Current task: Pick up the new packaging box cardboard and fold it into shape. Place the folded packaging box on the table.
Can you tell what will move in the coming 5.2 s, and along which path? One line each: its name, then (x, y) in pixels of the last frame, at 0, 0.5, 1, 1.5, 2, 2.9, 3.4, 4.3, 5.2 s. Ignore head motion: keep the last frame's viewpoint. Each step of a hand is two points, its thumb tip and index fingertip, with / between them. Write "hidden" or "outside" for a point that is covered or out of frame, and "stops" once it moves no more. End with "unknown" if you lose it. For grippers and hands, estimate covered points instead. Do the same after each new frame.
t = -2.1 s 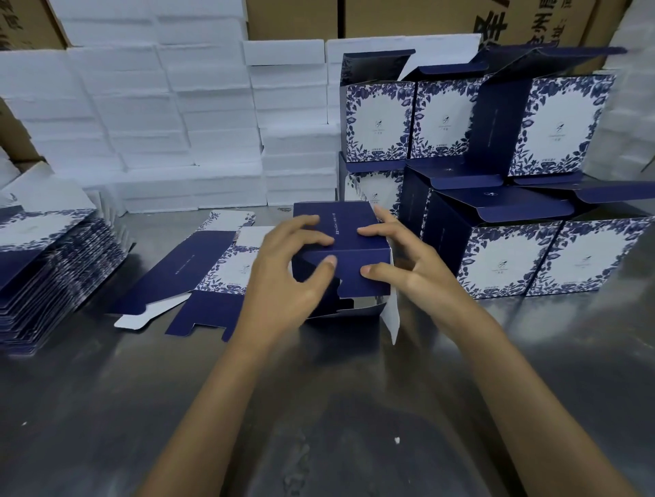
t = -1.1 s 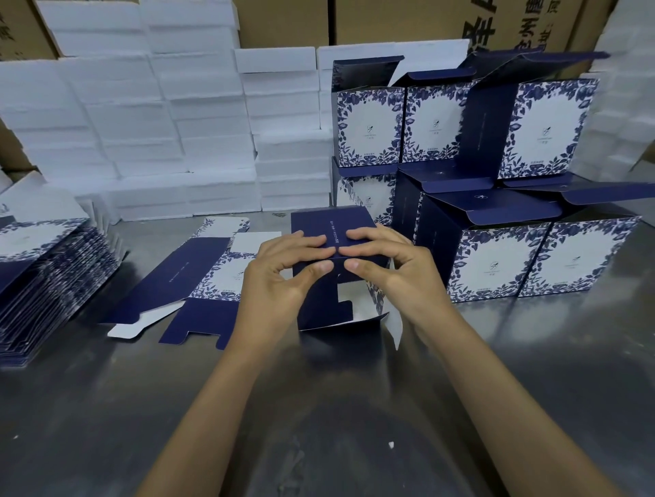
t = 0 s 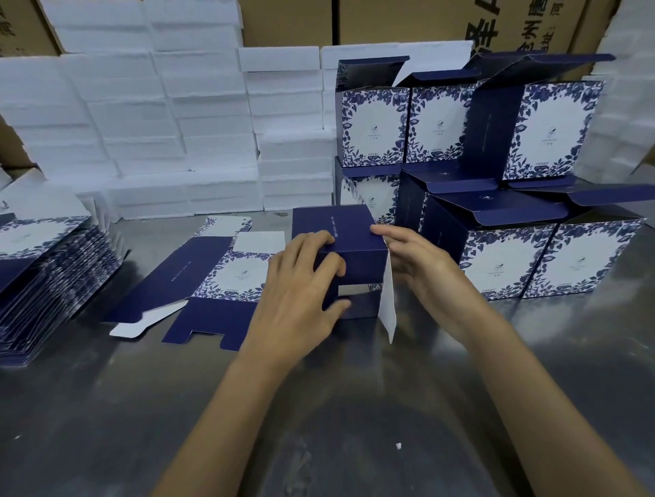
navy and white floral packaging box: (338, 261) (336, 260) (344, 259) (328, 230) (350, 280) (355, 278) (350, 284) (353, 294) (347, 294)
left hand: (346, 304)/(334, 275) (342, 293)/(297, 223) (340, 303)/(309, 222) (257, 224)/(254, 220) (306, 230)/(303, 256) (308, 216)/(293, 231) (313, 232)/(303, 228) (313, 243)/(299, 238) (301, 242)/(296, 216)
right hand: (389, 251)/(372, 227) (344, 288)/(359, 243) (352, 268)/(365, 244) (373, 255)/(360, 243) (382, 224)/(378, 209) (375, 247)/(377, 208) (373, 240)/(375, 221) (376, 232)/(423, 244) (392, 214)/(374, 200)

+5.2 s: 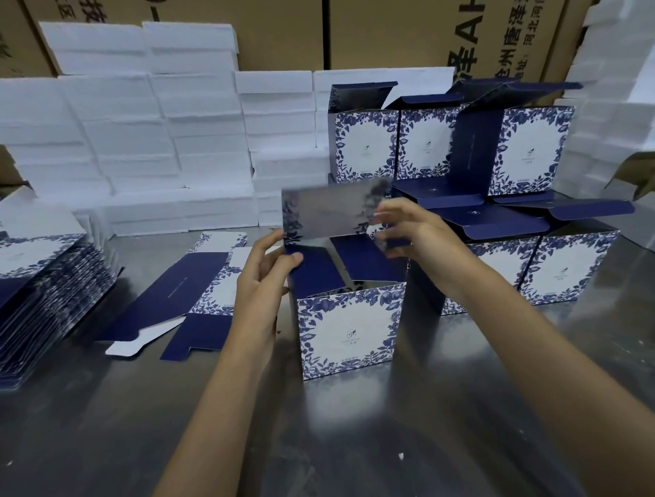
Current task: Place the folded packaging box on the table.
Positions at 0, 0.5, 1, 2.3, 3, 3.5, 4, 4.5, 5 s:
navy and white floral packaging box: (346, 306) (350, 310) (358, 312) (432, 370) (427, 347) (433, 326) (397, 224) (395, 212) (378, 230)
navy and white floral packaging box: (194, 295) (194, 295) (194, 295) (194, 295) (194, 295) (194, 295) (194, 295) (194, 295) (208, 296)
left hand: (301, 257)/(295, 232) (303, 234)/(310, 231) (314, 237)/(320, 244) (347, 299)/(337, 278) (341, 302)/(344, 284) (352, 292)/(353, 262) (363, 226)/(357, 208) (362, 236)/(341, 196) (189, 289)/(178, 274)
right hand: (387, 229)/(370, 216) (345, 233)/(344, 229) (327, 239)/(332, 246) (357, 308)/(352, 279) (374, 298)/(371, 281) (415, 295)/(390, 267) (387, 253)/(382, 203) (374, 264)/(385, 203) (292, 305)/(288, 289)

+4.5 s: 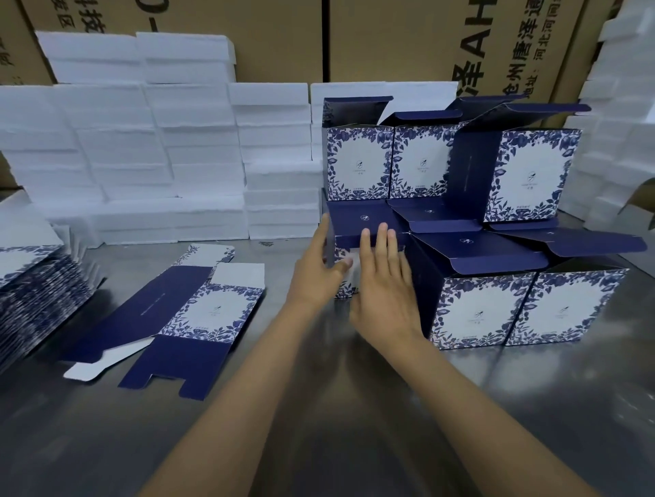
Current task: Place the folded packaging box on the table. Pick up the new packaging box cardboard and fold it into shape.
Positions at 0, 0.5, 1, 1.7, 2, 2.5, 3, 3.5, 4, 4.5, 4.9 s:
navy and white floral packaging box: (364, 246) (321, 280) stops
navy and white floral packaging box: (178, 315) (183, 315) (204, 309) (263, 318) (273, 303) (275, 291) (267, 327) (275, 308) (265, 316) stops
left hand: (347, 259)/(326, 216) (160, 308)/(152, 292) (122, 312)/(132, 326) (258, 313)/(241, 289) (230, 309)/(176, 279) (208, 323)/(223, 316) (182, 283)/(207, 297) (237, 337)/(224, 269) (242, 321)/(246, 276) (256, 323)/(247, 279) (249, 335)/(245, 283)
right hand: (358, 290)/(371, 226) (266, 331)/(266, 312) (257, 310)/(261, 300) (303, 310)/(293, 318) (332, 318)/(317, 305) (333, 310)/(323, 289) (326, 297)/(312, 292) (333, 285)/(310, 280) (301, 368)/(288, 284) (271, 345)/(294, 294) (297, 368)/(326, 376)

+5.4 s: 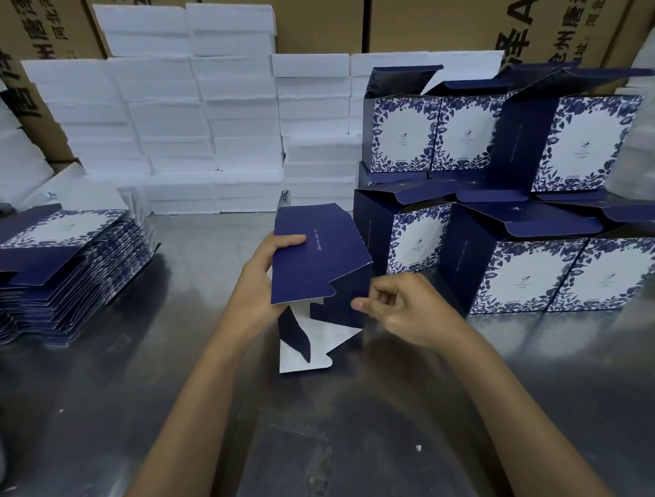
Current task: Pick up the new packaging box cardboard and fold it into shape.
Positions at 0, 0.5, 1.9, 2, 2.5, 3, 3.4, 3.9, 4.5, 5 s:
navy and white floral packaging box: (320, 277) (324, 276) (333, 272) (333, 272) (310, 247) (324, 267) (330, 272) (331, 273) (331, 268) (328, 264)
left hand: (323, 281)/(307, 239) (322, 292)/(311, 236) (327, 272)/(326, 251) (328, 272)/(329, 251) (259, 237)/(260, 242) (271, 252)/(265, 227) (326, 275)/(324, 252) (331, 271)/(330, 252) (318, 279)/(331, 272) (334, 302)/(328, 277)
right hand: (350, 303)/(383, 315) (368, 257)/(379, 257) (347, 271)/(342, 256) (346, 270)/(341, 247) (349, 255)/(338, 235) (329, 280)/(332, 243) (348, 274)/(344, 246) (340, 272)/(340, 258) (359, 268)/(366, 228) (383, 270)/(356, 247)

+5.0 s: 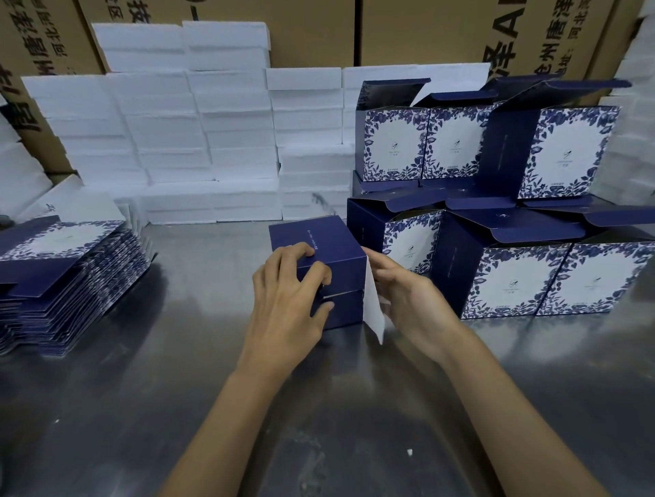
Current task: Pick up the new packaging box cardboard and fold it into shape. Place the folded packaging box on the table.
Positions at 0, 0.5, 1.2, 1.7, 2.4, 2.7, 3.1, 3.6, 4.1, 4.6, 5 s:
navy and white floral packaging box: (320, 272) (319, 268) (336, 272) (311, 243) (340, 303) (342, 308) (343, 307) (344, 308) (346, 320) (348, 325) (351, 331)
left hand: (327, 309)/(320, 285) (334, 308)/(275, 231) (337, 314)/(297, 243) (288, 249)/(239, 227) (305, 257)/(289, 255) (307, 255)/(285, 289) (309, 262)/(279, 280) (292, 239)/(286, 259) (286, 251)/(278, 260) (292, 251)/(291, 251) (292, 255)/(306, 258)
right hand: (375, 277)/(348, 255) (331, 310)/(347, 263) (343, 280)/(361, 268) (352, 261)/(348, 251) (356, 268)/(379, 234) (359, 278)/(374, 242) (366, 280)/(375, 245) (370, 283)/(370, 252) (400, 253)/(378, 267) (374, 274)/(431, 280) (372, 251)/(424, 266)

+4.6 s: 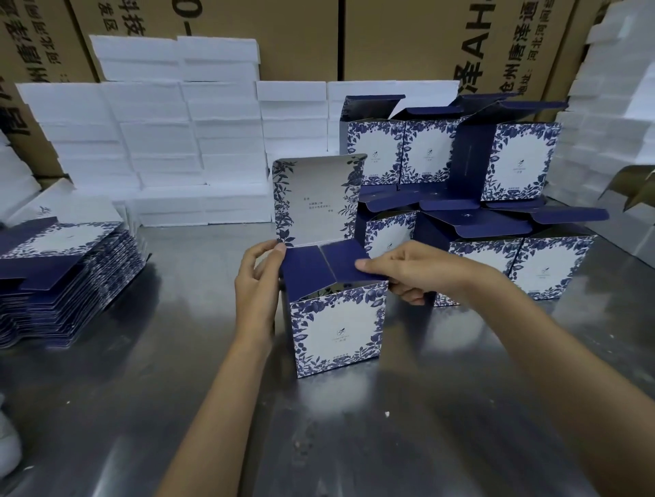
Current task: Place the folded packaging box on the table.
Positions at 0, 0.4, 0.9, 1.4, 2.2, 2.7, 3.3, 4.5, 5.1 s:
navy and white floral packaging box: (334, 309) (337, 314) (334, 317) (337, 321) (341, 321) (342, 327) (346, 307) (349, 303) (401, 274)
left hand: (284, 246)/(283, 247) (284, 249)/(297, 251) (287, 250)/(294, 234) (292, 263)/(306, 251) (320, 245)/(321, 257) (298, 245)/(296, 265) (319, 221)/(322, 229) (333, 301)/(337, 282) (390, 271)/(403, 247)
right hand: (356, 264)/(403, 268) (354, 245)/(398, 257) (372, 218)/(361, 222) (357, 265)/(356, 251) (335, 246)/(337, 258) (351, 249)/(354, 262) (347, 298)/(345, 278) (363, 293)/(354, 278) (425, 277)/(419, 258)

